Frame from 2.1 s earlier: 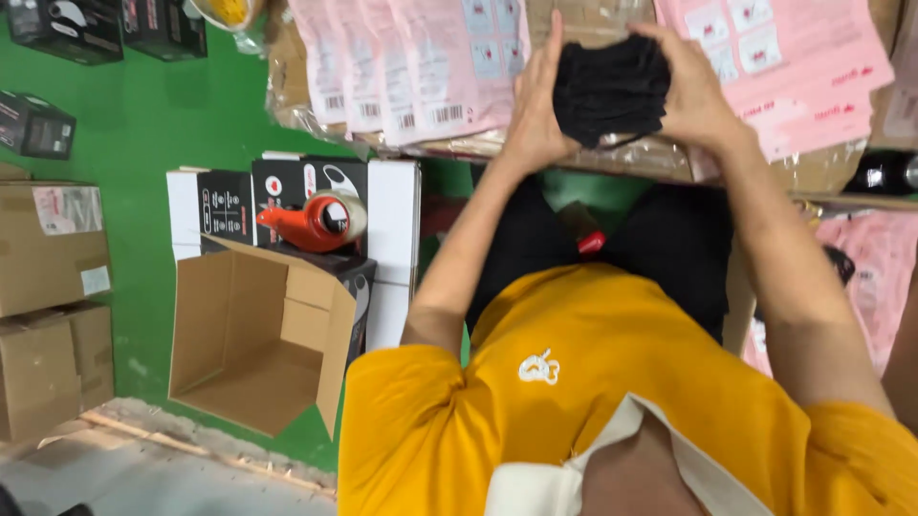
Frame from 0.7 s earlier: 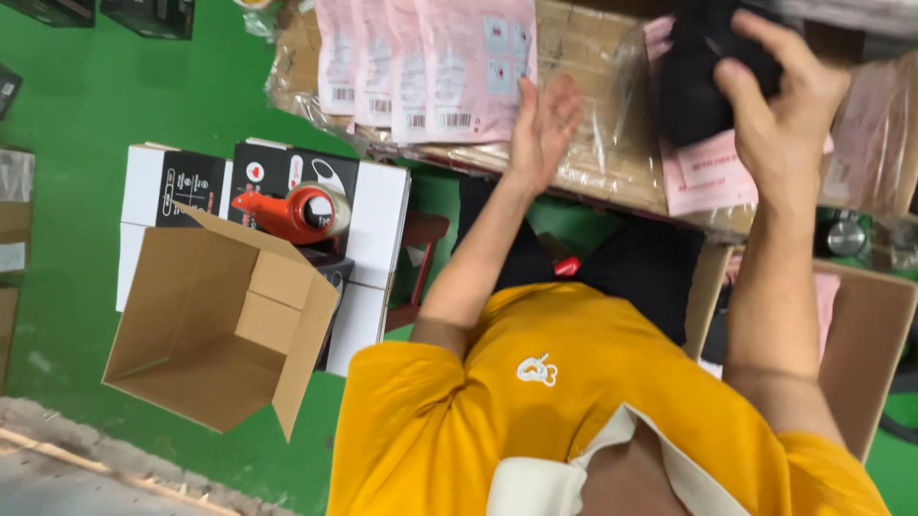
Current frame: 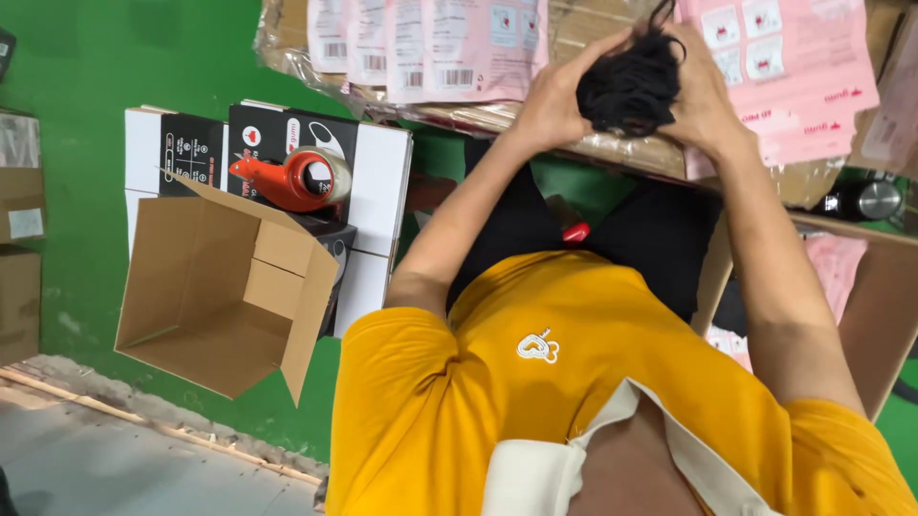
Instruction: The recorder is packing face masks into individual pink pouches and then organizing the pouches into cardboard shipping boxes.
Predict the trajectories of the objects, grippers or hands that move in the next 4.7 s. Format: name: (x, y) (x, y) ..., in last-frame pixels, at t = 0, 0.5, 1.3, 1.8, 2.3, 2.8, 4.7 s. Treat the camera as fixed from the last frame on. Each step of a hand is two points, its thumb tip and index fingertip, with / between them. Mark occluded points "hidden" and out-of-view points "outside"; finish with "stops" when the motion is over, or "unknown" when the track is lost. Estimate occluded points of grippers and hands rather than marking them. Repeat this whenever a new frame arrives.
stack of black face masks: (628, 86) (693, 113) (896, 106) (826, 79) (731, 76) hidden hidden
pink mask pouch: (775, 57) (775, 57) (760, 44) (697, 65) (650, 126) (634, 119) (233, 304)
bunch of filled pink pouches: (473, 46) (473, 46) (473, 46) (473, 46) (473, 46) (473, 46) (247, 286)
left hand: (608, 113)/(609, 30) (686, 117)/(699, 95) (807, 86)/(818, 81) (810, 74)/outside (699, 150)/(727, 60) (666, 97)/(667, 69) (204, 306)/(209, 264)
right hand: (629, 117)/(663, 26) (679, 127)/(692, 89) (865, 123)/(901, 99) (806, 120)/(833, 93) (749, 127)/(765, 117) (687, 101)/(692, 74) (538, 149)/(540, 106)

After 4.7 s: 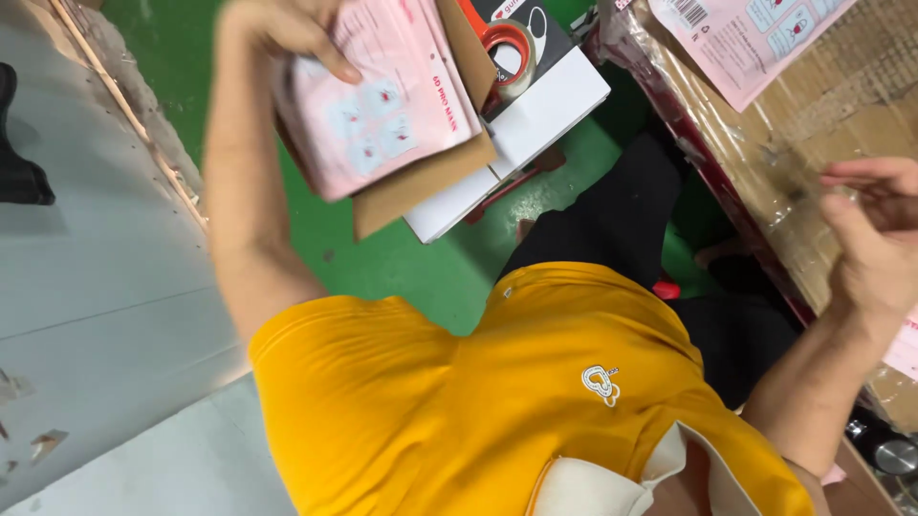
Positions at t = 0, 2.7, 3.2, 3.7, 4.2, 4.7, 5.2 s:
stack of black face masks: hidden hidden hidden hidden (907, 177) (910, 190) outside
right hand: (821, 198)/(865, 160) outside unknown

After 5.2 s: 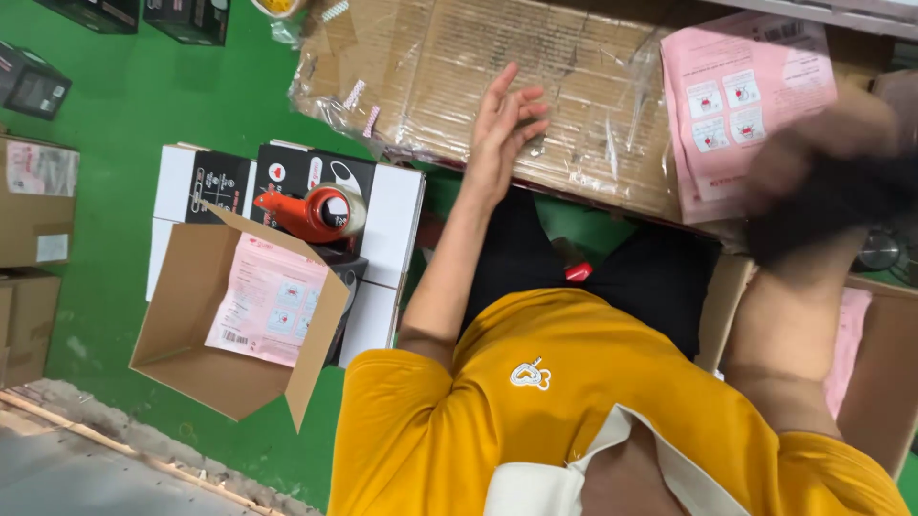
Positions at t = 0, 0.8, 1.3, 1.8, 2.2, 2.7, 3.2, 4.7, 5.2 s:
stack of black face masks: (832, 201) (610, 131) (718, 169) outside (872, 127) (886, 115) (865, 89) hidden hidden
pink mask pouch: (749, 103) (749, 103) (749, 103) (749, 103) (756, 69) (783, 65) (854, 23) (705, 103) (442, 78)
left hand: (515, 107)/(516, 61) (598, 150)/(598, 80) (685, 157)/(705, 142) (781, 126)/(781, 120) (815, 112)/(815, 96) (820, 94)/(818, 87) (878, 104)/outside (666, 50)/(665, 55) (397, 7)/outside
right hand: (723, 72)/(735, 42) (604, 133)/(628, 73) (710, 164)/(748, 105) (895, 198)/outside (832, 151)/(845, 132) (828, 136)/(887, 111) (872, 121)/outside (723, 67)/(760, 60) unknown

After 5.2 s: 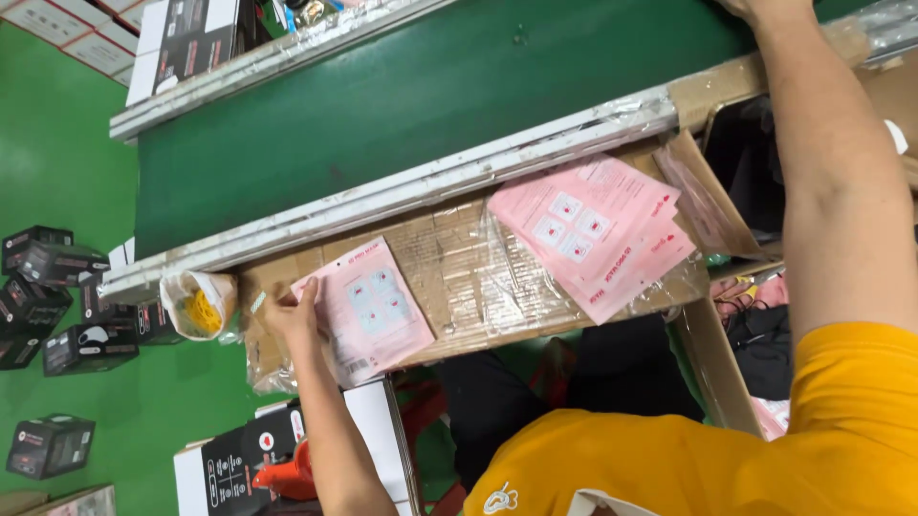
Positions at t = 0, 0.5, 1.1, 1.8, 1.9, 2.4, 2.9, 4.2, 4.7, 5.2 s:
pink mask pouch: (366, 308) (321, 287) (399, 318) (386, 317) (380, 316) (386, 287) stops
stack of black face masks: hidden hidden hidden hidden hidden hidden hidden hidden (503, 166) (491, 262)
left hand: (312, 281)/(292, 283) (398, 268)/(396, 264) (362, 299)/(358, 292) (338, 286)/(351, 286) (319, 286)/(327, 282) (397, 280)/(375, 267) (452, 115)/(416, 77) (453, 95)/(400, 60) (504, 202)/(440, 110) (503, 284)/(442, 230)

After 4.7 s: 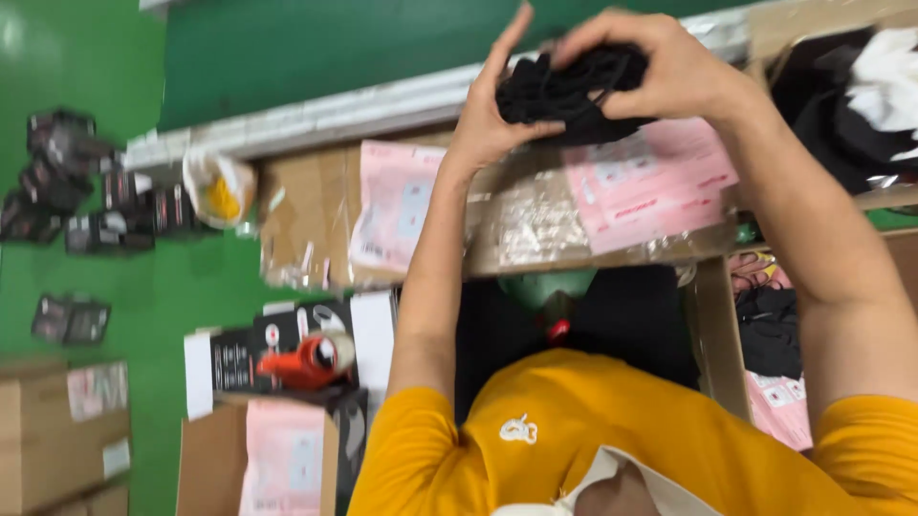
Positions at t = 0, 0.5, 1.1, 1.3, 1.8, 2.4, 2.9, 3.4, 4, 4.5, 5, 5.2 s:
stack of black face masks: (574, 95) (531, 206) (536, 203) (749, 278) (572, 175) (552, 196) (592, 252) (658, 272) (608, 269) (568, 228) (584, 224) (596, 221)
left hand: (565, 140)/(509, 10) (541, 234)/(484, 163) (511, 242)/(462, 177) (455, 239)/(454, 191) (444, 216)/(491, 190) (544, 229)/(507, 183) (574, 266)/(574, 230) (634, 326)/(648, 285) (586, 301)/(593, 269) (557, 256)/(543, 211) (570, 248)/(565, 224) (582, 242)/(581, 217)
right hand: (602, 103)/(575, 49) (539, 229)/(535, 161) (576, 193)/(568, 163) (627, 198)/(620, 165) (585, 167)/(585, 141) (573, 216)/(604, 155) (553, 231)/(560, 219) unknown

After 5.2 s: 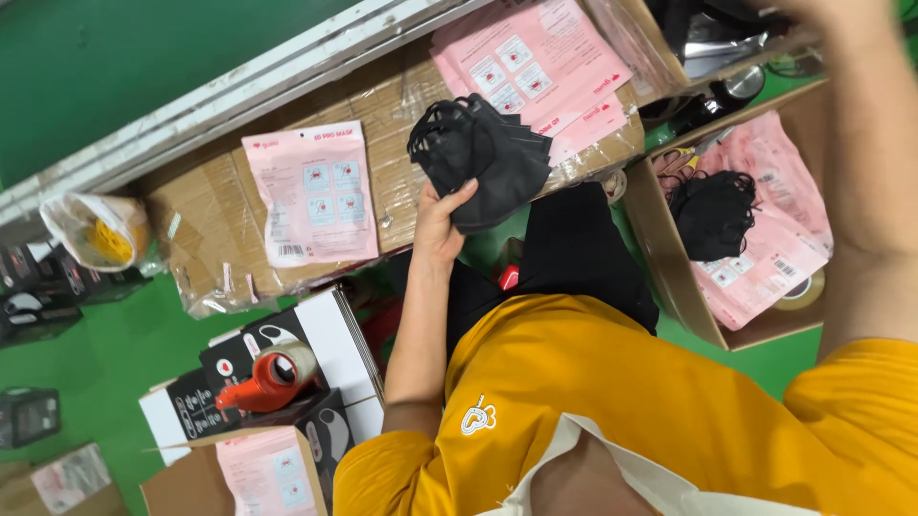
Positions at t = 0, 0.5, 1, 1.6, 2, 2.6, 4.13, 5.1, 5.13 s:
stack of black face masks: (482, 161) (493, 142) (461, 152) (460, 181) (501, 189) (767, 48) hidden hidden hidden
single black face mask: hidden (596, 83) (480, 137) hidden hidden hidden hidden hidden hidden
pink mask pouch: (528, 64) (528, 64) (528, 64) (528, 64) (528, 64) (528, 64) (542, 127) (372, 204) (365, 208)
left hand: (473, 185)/(467, 159) (476, 161)/(475, 132) (464, 173)/(443, 137) (463, 199)/(414, 147) (498, 204)/(504, 146) (610, 81)/(591, 70) (538, 136)/(536, 108) (305, 157)/(304, 154) (301, 162)/(297, 160)
right hand: (679, 23)/(671, 17) (643, 78)/(653, 34) (475, 148)/(487, 114) (470, 188)/(459, 136) (495, 183)/(485, 106) (731, 79)/(783, 32) (571, 147)/(558, 128) (421, 158)/(410, 83) (425, 149)/(415, 81)

